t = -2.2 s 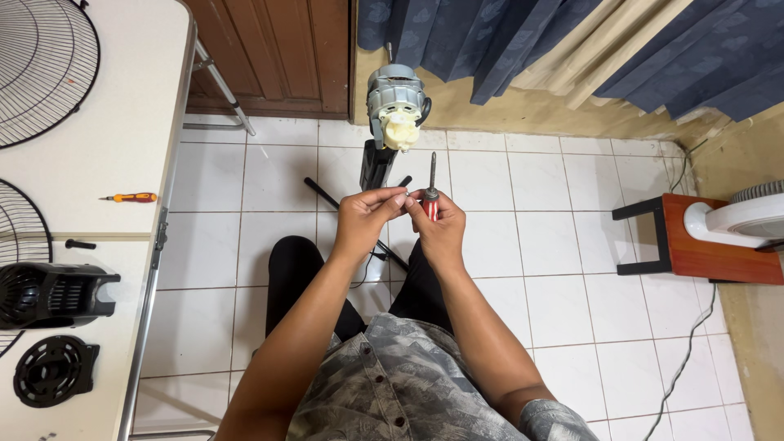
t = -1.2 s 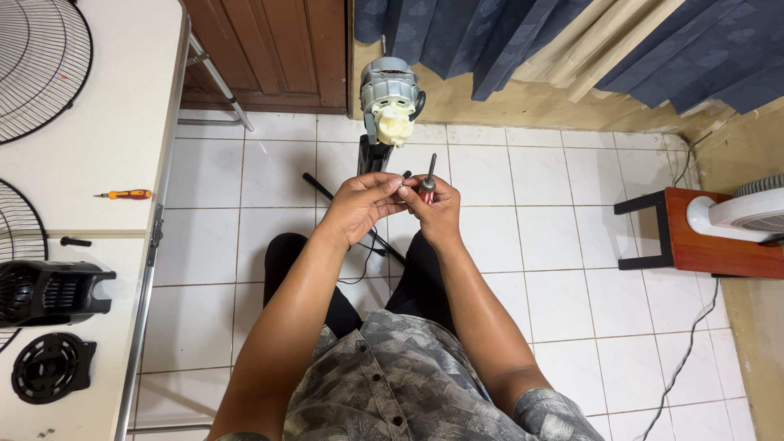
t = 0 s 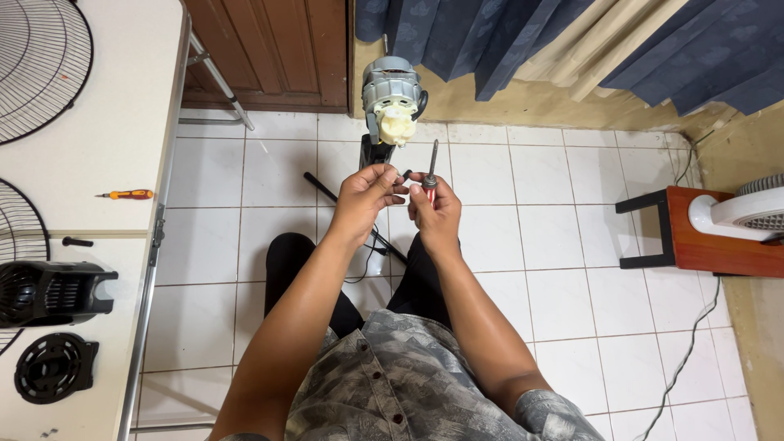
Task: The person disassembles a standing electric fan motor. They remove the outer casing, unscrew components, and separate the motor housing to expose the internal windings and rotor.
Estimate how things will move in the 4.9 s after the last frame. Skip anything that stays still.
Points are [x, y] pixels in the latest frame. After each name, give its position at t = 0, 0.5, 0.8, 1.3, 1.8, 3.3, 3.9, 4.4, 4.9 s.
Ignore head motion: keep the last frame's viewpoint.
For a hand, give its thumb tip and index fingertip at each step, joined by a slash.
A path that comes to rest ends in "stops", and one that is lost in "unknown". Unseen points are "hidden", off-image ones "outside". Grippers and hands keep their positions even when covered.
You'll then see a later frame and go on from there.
red-handled screwdriver: [430, 183] [422, 201] [422, 202] [418, 204] [419, 205] [409, 187] [406, 181] stops
small metal screw: [396, 172] [386, 169] [386, 169] [387, 175] [387, 176] [398, 148] [395, 147] hidden hidden
left hand: [390, 172]/[398, 173] [378, 167]/[384, 170] [378, 168]/[386, 171] [381, 172]/[386, 173] [381, 172]/[389, 170] [391, 154]/[398, 152] [390, 151]/[394, 148] [386, 150]/[392, 146] [386, 150]/[389, 145]
right hand: [412, 186]/[410, 180] [414, 209]/[420, 192] [415, 210]/[420, 193] [413, 213]/[417, 197] [413, 214]/[418, 197] [405, 194]/[405, 187] [402, 187]/[401, 179] stops

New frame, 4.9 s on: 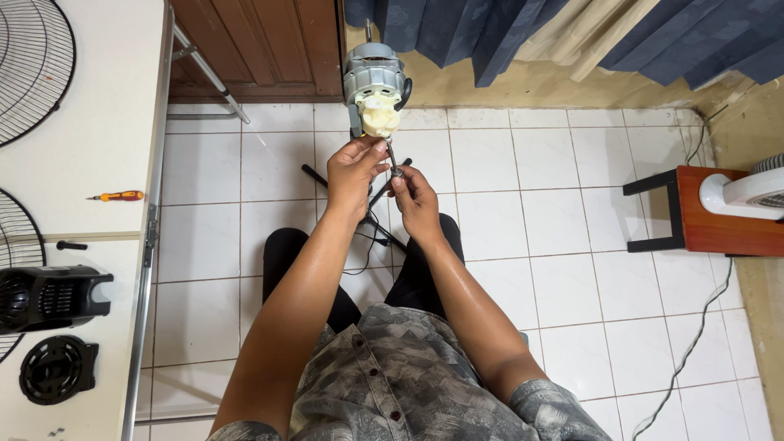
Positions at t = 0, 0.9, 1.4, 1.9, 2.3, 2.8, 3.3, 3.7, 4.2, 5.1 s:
left hand: [380, 145]/[382, 139] [351, 140]/[372, 135] [341, 126]/[372, 135] [346, 127]/[375, 136] [348, 125]/[376, 135] [349, 127]/[375, 135] stops

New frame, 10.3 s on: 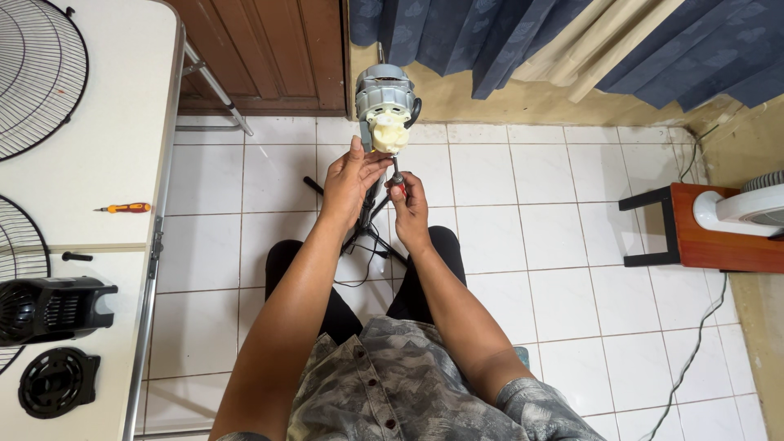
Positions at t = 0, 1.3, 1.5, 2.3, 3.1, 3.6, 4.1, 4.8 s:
left hand: [354, 141]/[381, 148] [357, 142]/[382, 150] [354, 140]/[380, 148] [351, 144]/[381, 148] [350, 137]/[382, 145] [352, 135]/[382, 144] [351, 137]/[381, 145] [401, 158]/[395, 146]

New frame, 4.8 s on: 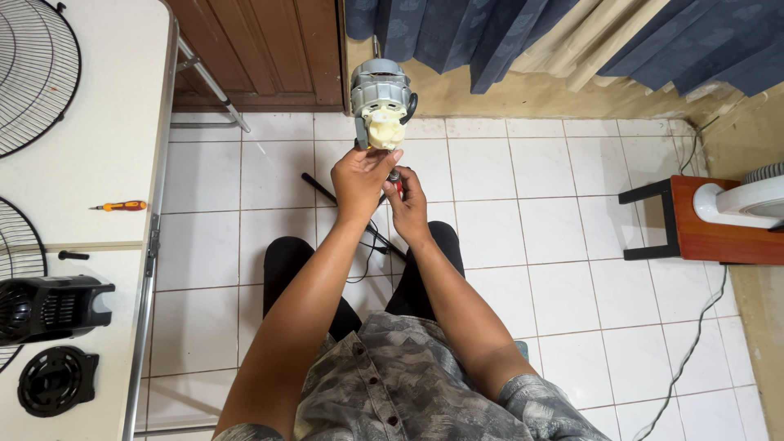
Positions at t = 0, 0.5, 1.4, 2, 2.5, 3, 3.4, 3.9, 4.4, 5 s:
red-handled screwdriver: [394, 176] [393, 180] [421, 153] [422, 149] [421, 153] [421, 155] [423, 151] [423, 146] [421, 147] [415, 148]
left hand: [396, 153]/[389, 142] [392, 155]/[387, 144] [383, 156]/[382, 149] [382, 158]/[382, 149] [381, 157]/[380, 155] [382, 157]/[387, 151] [386, 158]/[388, 152] [388, 161]/[387, 150] [386, 156]/[385, 152] [378, 157]/[381, 148]
right hand: [385, 184]/[389, 170] [384, 187]/[389, 175] [401, 154]/[399, 151] [395, 150]/[395, 153] [393, 155]/[394, 156] [392, 155]/[393, 155] [393, 154]/[394, 157] [397, 152]/[396, 155] [392, 151]/[393, 148] [390, 153]/[390, 147]

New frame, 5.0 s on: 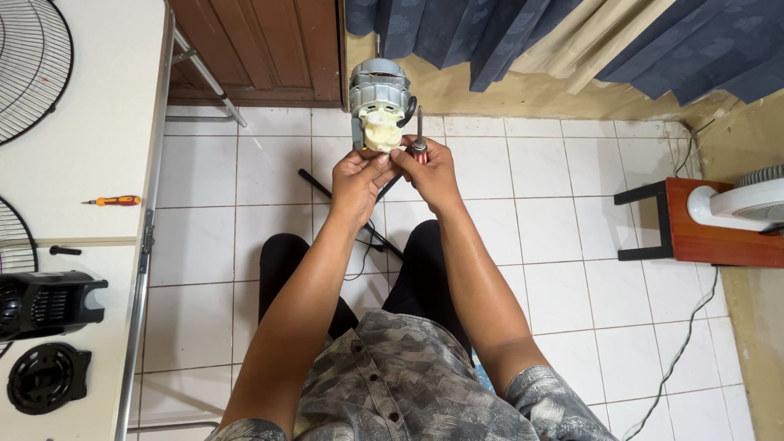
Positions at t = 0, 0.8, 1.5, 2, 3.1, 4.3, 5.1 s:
red-handled screwdriver: [419, 147] [415, 175] [394, 181] [393, 181] [394, 170] [393, 177] [414, 175]
right hand: [394, 151]/[393, 145] [405, 189]/[407, 176] [387, 193]/[391, 180] [386, 193]/[389, 178] [388, 180]/[396, 169] [388, 186]/[392, 175] [396, 177]/[397, 173]

